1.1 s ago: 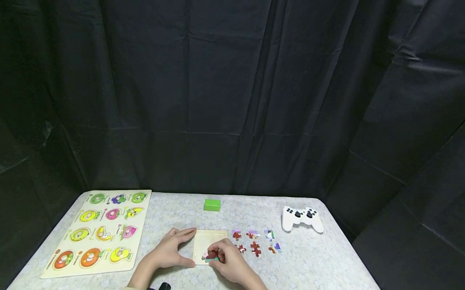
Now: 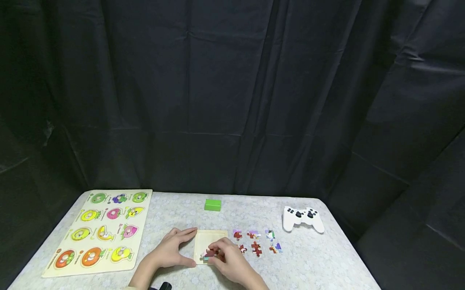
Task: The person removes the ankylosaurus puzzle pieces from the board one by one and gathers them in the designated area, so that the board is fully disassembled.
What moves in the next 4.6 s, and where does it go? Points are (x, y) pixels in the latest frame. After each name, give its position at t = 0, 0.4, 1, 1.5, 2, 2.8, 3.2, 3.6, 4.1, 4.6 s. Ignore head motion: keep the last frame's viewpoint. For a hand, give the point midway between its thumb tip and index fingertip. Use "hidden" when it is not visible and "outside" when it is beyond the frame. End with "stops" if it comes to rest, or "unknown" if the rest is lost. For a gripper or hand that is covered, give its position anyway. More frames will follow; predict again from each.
red and teal jigsaw edge piece: (208, 255) (213, 253) (241, 250) (262, 260) (261, 268) stops
right hand: (218, 248) (223, 247) (249, 245) (267, 253) (267, 261) (267, 261) (267, 261) (266, 260) (262, 247) (244, 240)

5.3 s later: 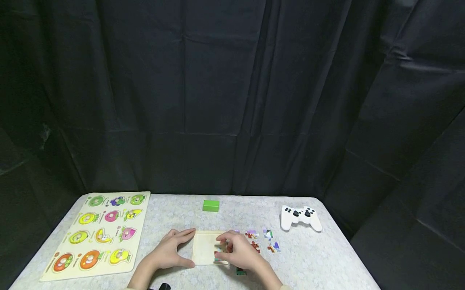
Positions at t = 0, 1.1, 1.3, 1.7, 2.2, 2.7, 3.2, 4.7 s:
teal and red jigsaw corner piece: (217, 255) (220, 254) (219, 254) (220, 253) (220, 253) (234, 248) (273, 252) (279, 265)
right hand: (225, 243) (226, 251) (226, 251) (227, 251) (227, 248) (241, 241) (278, 247) (284, 258)

